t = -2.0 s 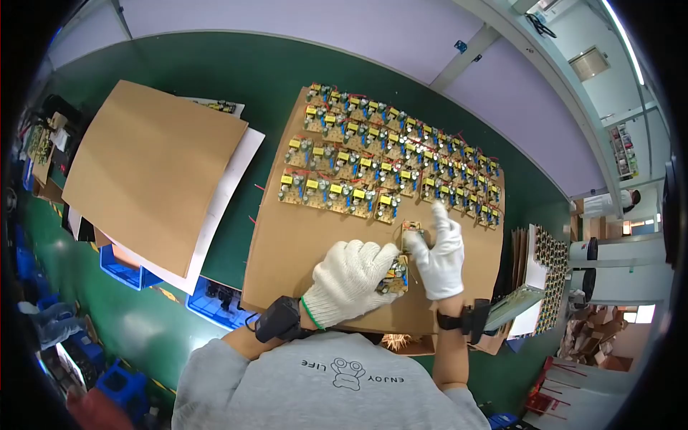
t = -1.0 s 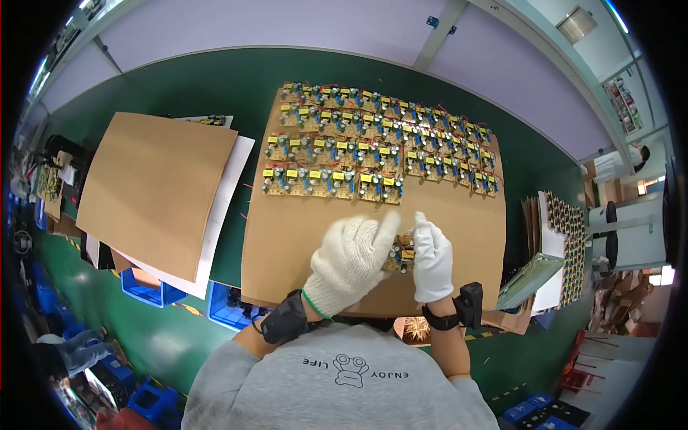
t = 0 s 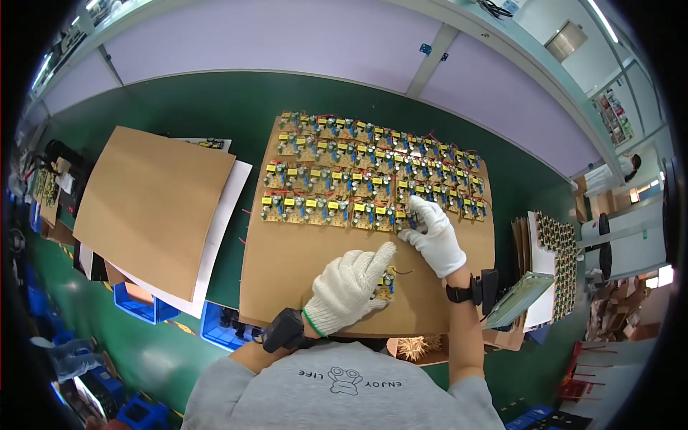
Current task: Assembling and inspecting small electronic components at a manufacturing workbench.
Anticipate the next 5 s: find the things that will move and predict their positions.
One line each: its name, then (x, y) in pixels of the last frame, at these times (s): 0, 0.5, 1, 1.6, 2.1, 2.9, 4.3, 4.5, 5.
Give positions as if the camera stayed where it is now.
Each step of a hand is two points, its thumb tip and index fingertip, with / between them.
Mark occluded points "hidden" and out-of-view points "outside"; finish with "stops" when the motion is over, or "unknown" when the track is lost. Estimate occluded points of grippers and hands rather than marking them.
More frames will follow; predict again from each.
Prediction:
small circuit board with yellow transformer: (384, 284) (404, 286) (410, 300) (405, 301) (417, 294) (428, 242) (435, 223) stops
small circuit board with yellow transformer: hidden hidden hidden (394, 297) (402, 310) (363, 271) (446, 223) (439, 218) (451, 226)
left hand: (384, 300)/(387, 246) (394, 296)/(410, 248) (404, 307)/(408, 263) (373, 258)/(393, 282) (404, 259)/(409, 293) (339, 231)/(368, 256) (362, 243)/(376, 253) (355, 243)/(369, 250) (415, 268)/(410, 265)
right hand: (402, 237)/(410, 201) (425, 243)/(401, 252) (411, 265)/(403, 274) (428, 276)/(409, 285) (419, 276)/(411, 281) (419, 256)/(435, 230) (425, 235)/(439, 199) (420, 234)/(434, 196) (540, 269)/(550, 268)

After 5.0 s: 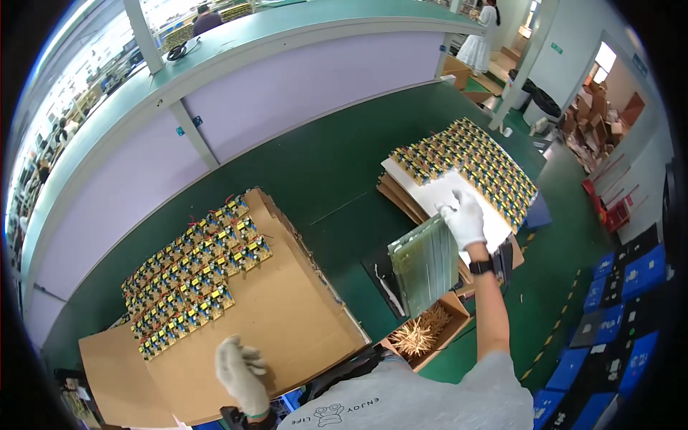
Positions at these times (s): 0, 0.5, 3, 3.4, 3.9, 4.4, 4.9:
small circuit board with yellow transformer: hidden hidden (461, 261) (443, 265) (442, 264) (418, 299) (363, 308)
small circuit board with yellow transformer: hidden hidden (449, 272) (442, 259) (442, 255) (421, 287) (355, 318)
small circuit board with yellow transformer: hidden hidden (436, 282) (441, 254) (443, 245) (422, 276) hidden
small circuit board with yellow transformer: hidden hidden (423, 293) (441, 247) (445, 236) (425, 265) hidden
left hand: (228, 344)/(236, 339) (296, 330)/(294, 320) (432, 301)/(425, 288) (417, 303)/(397, 283) (413, 301)/(397, 288) (444, 302)/(413, 272) (354, 325)/(332, 308)
right hand: (437, 207)/(453, 192) (407, 170)/(418, 158) (452, 270)/(443, 264) (436, 267)/(442, 265) (450, 247)/(448, 249) (444, 283)/(421, 285) (356, 275)/(359, 293)

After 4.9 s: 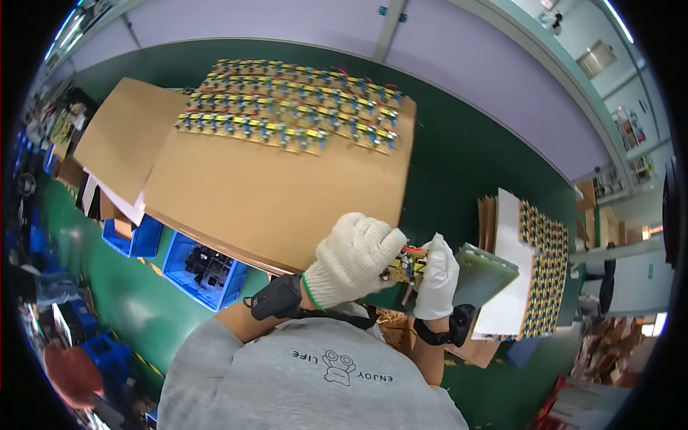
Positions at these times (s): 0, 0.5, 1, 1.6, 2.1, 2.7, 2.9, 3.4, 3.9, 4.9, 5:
small circuit board with yellow transformer: (417, 266) (375, 216) (360, 204) (358, 166) (347, 157) stops
small circuit board with yellow transformer: (399, 267) (312, 210) (307, 203) (269, 175) (332, 217) (332, 225) (334, 206) (354, 219) (354, 200) (367, 166) (367, 167)
small circuit board with yellow transformer: hidden hidden hidden hidden hidden (313, 190) (312, 179) (325, 207) (301, 194) (299, 201) (299, 201)
left hand: (391, 271)/(400, 240) (318, 233)/(319, 189) (296, 235)/(311, 199) (281, 187)/(280, 170) (313, 232)/(316, 164) (318, 228)/(326, 171) (319, 210)/(324, 165) (333, 231)/(340, 179) (318, 210)/(313, 181) (313, 218)/(312, 186) (312, 218)/(312, 187)
right hand: (437, 236)/(418, 252) (385, 174)/(362, 193) (350, 182)/(350, 185) (340, 175)/(359, 152) (345, 172)/(327, 181) (339, 200)/(340, 202) (327, 191)/(348, 190) (378, 188)/(362, 212) (362, 167)/(351, 191) (354, 181)/(377, 155) (355, 180)/(377, 155)

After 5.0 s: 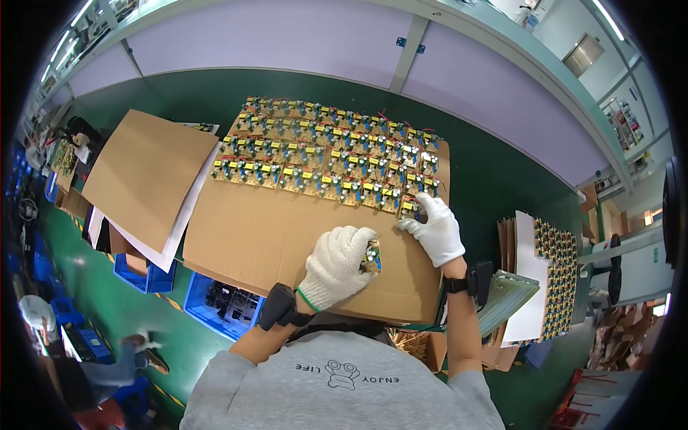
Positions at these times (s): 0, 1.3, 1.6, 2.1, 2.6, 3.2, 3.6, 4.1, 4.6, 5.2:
small circuit board with yellow transformer: (371, 257) (415, 266) (412, 273) (413, 258) (426, 209) (420, 211) stops
small circuit board with yellow transformer: hidden (379, 266) (395, 278) (356, 253) (353, 255) (363, 245) (221, 204) (213, 193) stops
left hand: (371, 265)/(372, 238) (383, 264)/(385, 244) (395, 293)/(407, 267) (377, 270)/(361, 233) (357, 282)/(346, 237) (363, 259)/(345, 243) (231, 213)/(215, 205) (234, 202)/(199, 174) (398, 281)/(391, 279) (394, 261)/(384, 270)
right hand: (401, 223)/(420, 199) (432, 232)/(414, 247) (413, 257)/(408, 254) (404, 268)/(426, 236) (416, 224)/(436, 198) (411, 252)/(433, 227) (414, 255)/(432, 240) (439, 272)/(454, 265) (507, 325)/(517, 330) (530, 317)/(541, 326)

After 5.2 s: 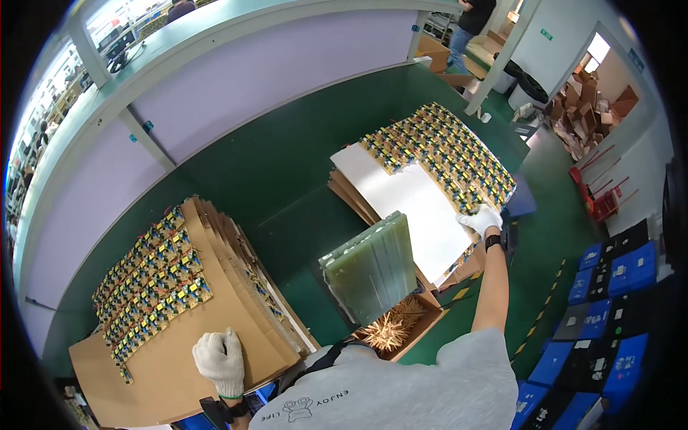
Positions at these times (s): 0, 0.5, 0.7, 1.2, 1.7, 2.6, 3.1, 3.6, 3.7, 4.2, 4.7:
small circuit board with yellow transformer: hidden (442, 242) (433, 244) (401, 280) (397, 274) (387, 284) (368, 328) (272, 359) (256, 372) (184, 376) (168, 403)
small circuit board with yellow transformer: hidden (438, 233) (429, 237) (400, 272) (396, 267) (390, 271) (357, 323) (269, 360) (252, 366) (178, 383) (166, 408)
small circuit board with yellow transformer: hidden (435, 225) (425, 229) (400, 263) (396, 258) (394, 257) (350, 313) hidden hidden hidden hidden
small circuit board with yellow transformer: hidden (432, 218) (421, 222) (399, 253) (394, 250) (397, 245) (339, 306) hidden hidden hidden hidden
strip of joined circuit boards: (473, 200) (459, 223) (459, 229) (459, 229) (459, 229) (459, 229) (459, 229) (459, 229) (459, 229) (459, 229) hidden
left hand: (230, 333)/(227, 348) (227, 330)/(224, 344) (227, 330)/(223, 344) (229, 329)/(227, 343) (231, 330)/(228, 346) (233, 329)/(230, 343) (305, 354)/(272, 311) (265, 365)/(246, 347) (244, 366)/(230, 349) (180, 386)/(156, 372) (180, 412)/(151, 397)
right hand: (457, 217)/(480, 210) (431, 246)/(450, 235) (420, 250)/(442, 235) (387, 279)/(399, 271) (383, 266)/(395, 266) (402, 258)/(402, 255) (373, 296)/(357, 297) (255, 332)/(261, 322) (234, 341)/(237, 329) (175, 346)/(190, 353) (150, 381)/(163, 382)

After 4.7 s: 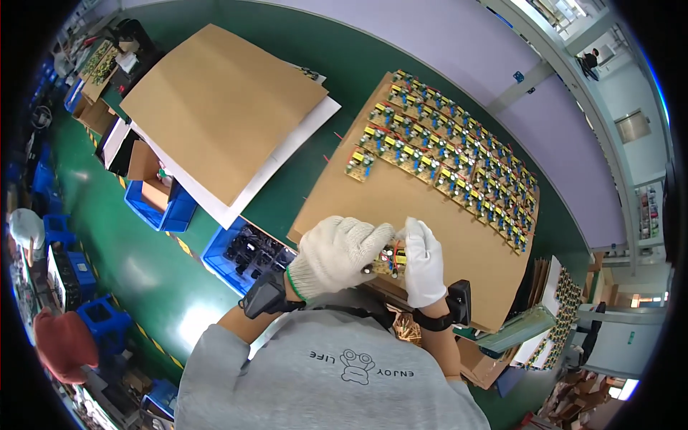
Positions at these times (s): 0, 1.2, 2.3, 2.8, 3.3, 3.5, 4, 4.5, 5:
small circuit board with yellow transformer: (399, 259) (378, 173) stops
small circuit board with yellow transformer: (384, 258) (364, 223) (428, 224) (415, 218) (397, 183) stops
small circuit board with yellow transformer: hidden hidden (371, 232) (369, 231) (373, 229) (394, 236) (421, 256) (434, 268) (431, 237)
small circuit board with yellow transformer: hidden hidden hidden hidden hidden hidden (400, 252) (404, 258) (384, 237)
left hand: (371, 269)/(390, 231) (360, 241)/(364, 178) (376, 240)/(380, 204) (375, 239)/(379, 203) (373, 245)/(380, 186) (388, 252)/(397, 182) (394, 271)/(424, 201) (404, 269)/(422, 239) (390, 261)/(396, 217)
right hand: (412, 221)/(399, 230) (391, 190)/(399, 191) (405, 239)/(431, 198) (405, 236)/(421, 204) (406, 194)/(416, 187) (422, 202)/(398, 218) (437, 232)/(424, 239) (449, 228)/(423, 246) (417, 251)/(437, 221)

